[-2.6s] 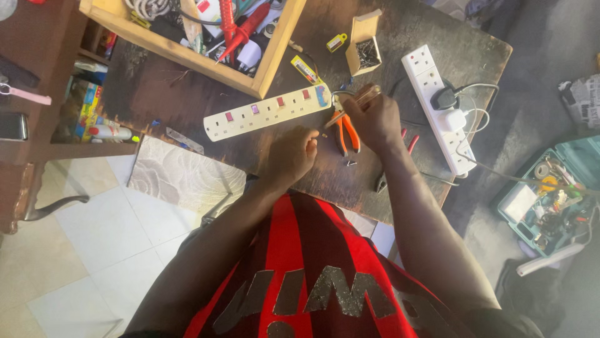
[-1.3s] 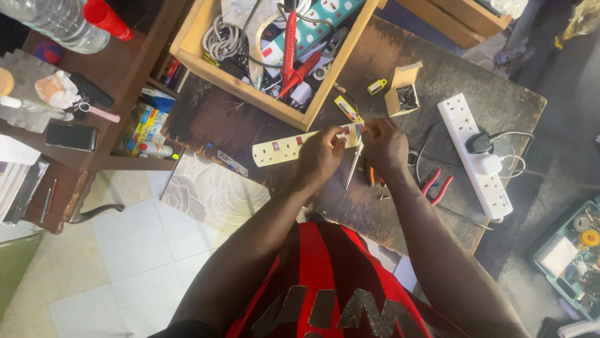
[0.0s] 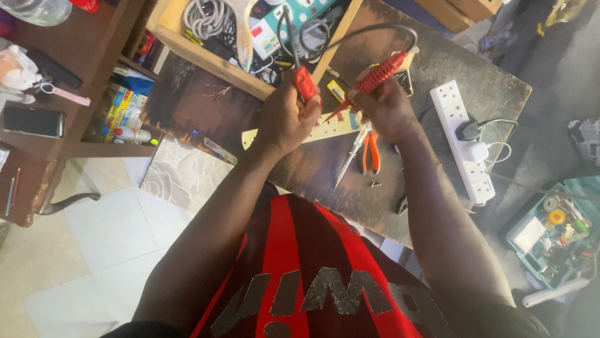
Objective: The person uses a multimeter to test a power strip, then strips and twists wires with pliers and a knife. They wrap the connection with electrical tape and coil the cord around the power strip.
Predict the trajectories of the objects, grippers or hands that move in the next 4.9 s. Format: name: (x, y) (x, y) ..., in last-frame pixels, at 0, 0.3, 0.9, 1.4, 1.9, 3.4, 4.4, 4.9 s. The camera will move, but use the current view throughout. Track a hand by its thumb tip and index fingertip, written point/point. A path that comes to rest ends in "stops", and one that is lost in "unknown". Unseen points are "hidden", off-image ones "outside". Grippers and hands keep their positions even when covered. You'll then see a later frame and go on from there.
red two-probe voltage tester: (379, 74) (369, 102) (347, 103) (343, 89) (340, 96) (336, 86) (337, 91) (340, 91)
left hand: (316, 98)/(311, 84) (309, 128)/(307, 122) (305, 134)/(304, 126) (307, 134)/(306, 127) (311, 133)/(309, 128) (317, 133)/(311, 127) (318, 128)/(314, 124) (321, 132)/(318, 127)
right hand: (354, 98)/(355, 93) (351, 107)/(350, 102) (333, 111)/(338, 103) (328, 99)/(335, 97) (330, 106)/(333, 95) (323, 99)/(328, 89) (324, 103)/(331, 80) (327, 104)/(331, 93)

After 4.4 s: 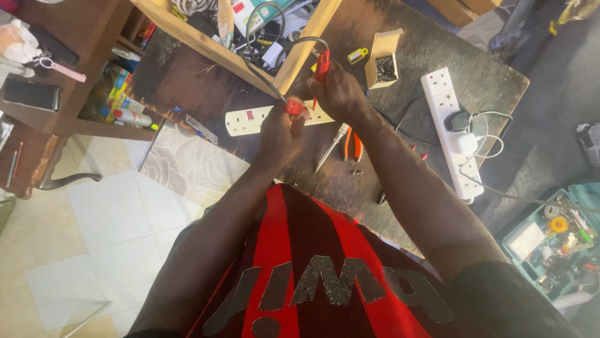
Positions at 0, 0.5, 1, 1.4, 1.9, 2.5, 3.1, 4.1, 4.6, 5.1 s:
red two-probe voltage tester: (322, 69) (324, 69) (329, 80) (340, 73) (331, 76) (328, 71) (327, 64) (326, 55) (339, 80) (337, 96)
right hand: (311, 84)/(318, 59) (314, 84)/(318, 73) (318, 89)/(324, 79) (325, 81)/(328, 75) (321, 87)/(326, 82) (317, 85)/(321, 71) (316, 78)/(319, 65) (316, 70)/(323, 64) (327, 91)/(333, 84) (326, 105)/(328, 98)

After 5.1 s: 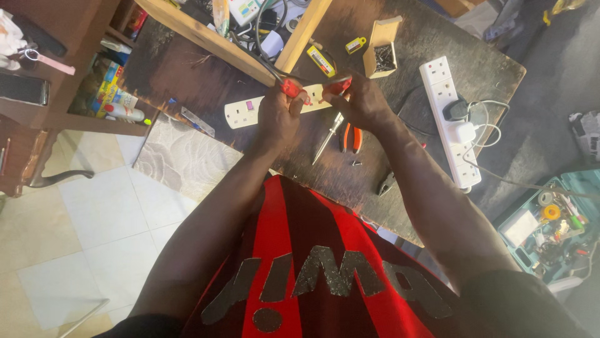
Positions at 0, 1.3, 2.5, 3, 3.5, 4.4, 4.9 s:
red two-probe voltage tester: (337, 87) (338, 80) (330, 89) (326, 80) (369, 11) (484, 124) (437, 131)
cream power strip with red switches: (279, 105) (307, 109) (316, 115) (387, 79) stops
left hand: (304, 93)/(299, 92) (305, 92)/(299, 84) (304, 99)/(298, 91) (319, 83)/(313, 73) (275, 38)/(283, 34) (396, 66)/(413, 43) (365, 116)/(375, 105)
right hand: (326, 97)/(327, 89) (326, 93)/(332, 86) (316, 106)/(326, 91) (319, 101)/(315, 82) (351, 31)/(351, 30) (476, 150)/(456, 129) (420, 139)/(430, 147)

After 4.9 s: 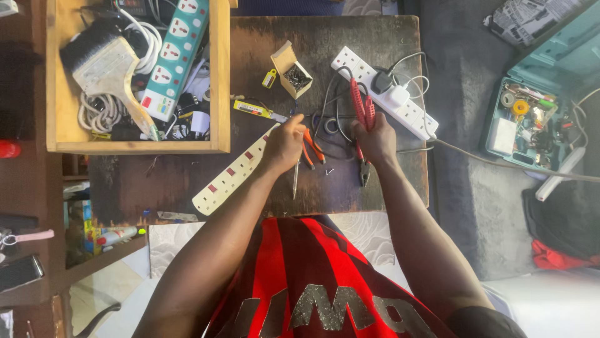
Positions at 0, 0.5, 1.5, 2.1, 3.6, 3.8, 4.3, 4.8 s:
red two-probe voltage tester: (364, 111) (352, 117) stops
white power strip: (384, 94) (384, 94) (384, 94) (384, 94) (384, 102) (386, 110) (372, 107) (368, 104)
black plug with cord: (382, 82) (382, 82) (382, 82) (382, 82) (372, 98) (376, 76) (334, 65) (334, 57)
left hand: (298, 131)/(302, 116) (272, 155)/(272, 152) (322, 178)/(318, 179) (285, 91)/(280, 85) (376, 113)/(367, 90) (377, 88)/(372, 70) (323, 70)/(335, 50) (326, 63)/(334, 39)
right hand: (355, 123)/(369, 124) (353, 127)/(356, 121) (328, 142)/(330, 139) (297, 91)/(299, 86) (376, 113)/(391, 101) (376, 116)/(390, 103) (372, 132)/(405, 105) (376, 133)/(399, 116)

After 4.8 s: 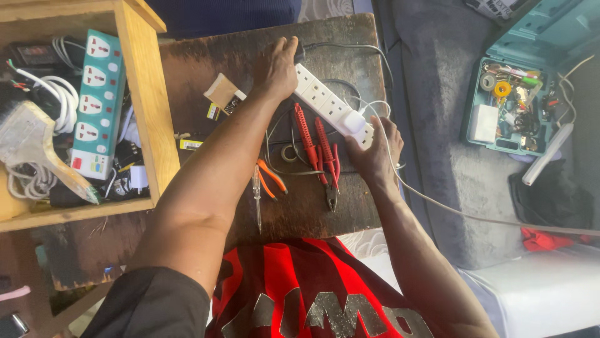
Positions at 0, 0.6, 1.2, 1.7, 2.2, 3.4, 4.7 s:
red two-probe voltage tester: (315, 138) (315, 138) (315, 138) (315, 138) (315, 138) (315, 138) (321, 125)
white power strip: (336, 112) (343, 111) (343, 111) (343, 111) (339, 109) (354, 114) (347, 128)
black plug with cord: (297, 51) (394, 57) hidden hidden hidden hidden hidden
left hand: (287, 61)/(293, 31) (287, 125)/(287, 110) (253, 131)/(257, 116) (231, 158)/(234, 144) (279, 147)/(280, 135) (341, 163)/(340, 165) (286, 147)/(291, 146)
right hand: (350, 139)/(373, 118) (420, 103)/(432, 94) (389, 159)/(389, 160) (314, 152)/(307, 144) (349, 137)/(374, 110) (355, 145)/(380, 126) (334, 150)/(340, 133)

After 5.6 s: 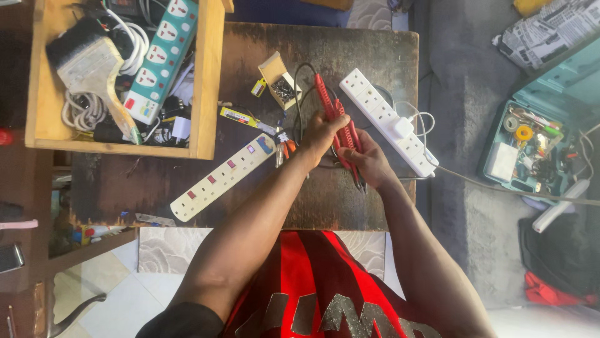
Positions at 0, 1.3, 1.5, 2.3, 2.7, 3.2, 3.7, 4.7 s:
red two-probe voltage tester: (339, 124) (158, 69) (160, 93) stops
small cardboard box of screws: (282, 85) (282, 85) (282, 85) (298, 98) (295, 103) (297, 98) (298, 99) (295, 105)
red-handled pliers: (354, 167) (210, 87) (195, 96) stops
left hand: (347, 118)/(346, 123) (197, 100)/(178, 73) (257, 110)/(254, 91) (292, 109)/(283, 78) (283, 106)/(290, 99) (288, 109)/(294, 96) (292, 107)/(293, 98) (285, 111)/(285, 104)
right hand: (342, 150)/(344, 132) (301, 91)/(307, 76) (333, 90)/(336, 84) (307, 110)/(316, 93) (314, 108)/(307, 94) (309, 112)/(306, 96) (309, 112)/(309, 98) (300, 116)/(314, 91)

